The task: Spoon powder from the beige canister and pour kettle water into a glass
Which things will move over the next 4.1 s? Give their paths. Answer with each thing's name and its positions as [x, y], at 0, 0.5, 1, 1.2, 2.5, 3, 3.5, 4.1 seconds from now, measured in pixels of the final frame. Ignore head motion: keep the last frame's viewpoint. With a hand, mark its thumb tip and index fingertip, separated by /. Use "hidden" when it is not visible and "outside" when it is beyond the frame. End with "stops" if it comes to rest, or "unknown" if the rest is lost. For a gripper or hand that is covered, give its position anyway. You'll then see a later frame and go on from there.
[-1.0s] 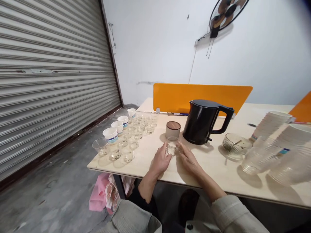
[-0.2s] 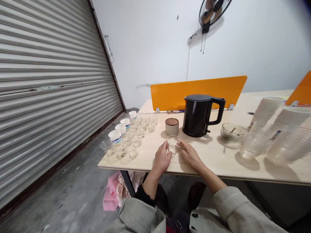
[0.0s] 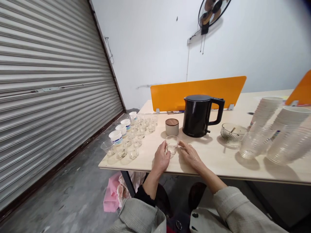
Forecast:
left hand: [169, 152]/[167, 140] [170, 151]/[166, 140] [168, 150]/[165, 140] [168, 151]/[165, 140] [165, 147]/[165, 141] stops
right hand: [182, 151]/[177, 142] [182, 147]/[179, 139] [181, 147]/[178, 138] [181, 147]/[177, 138] [183, 148]/[182, 142] stops

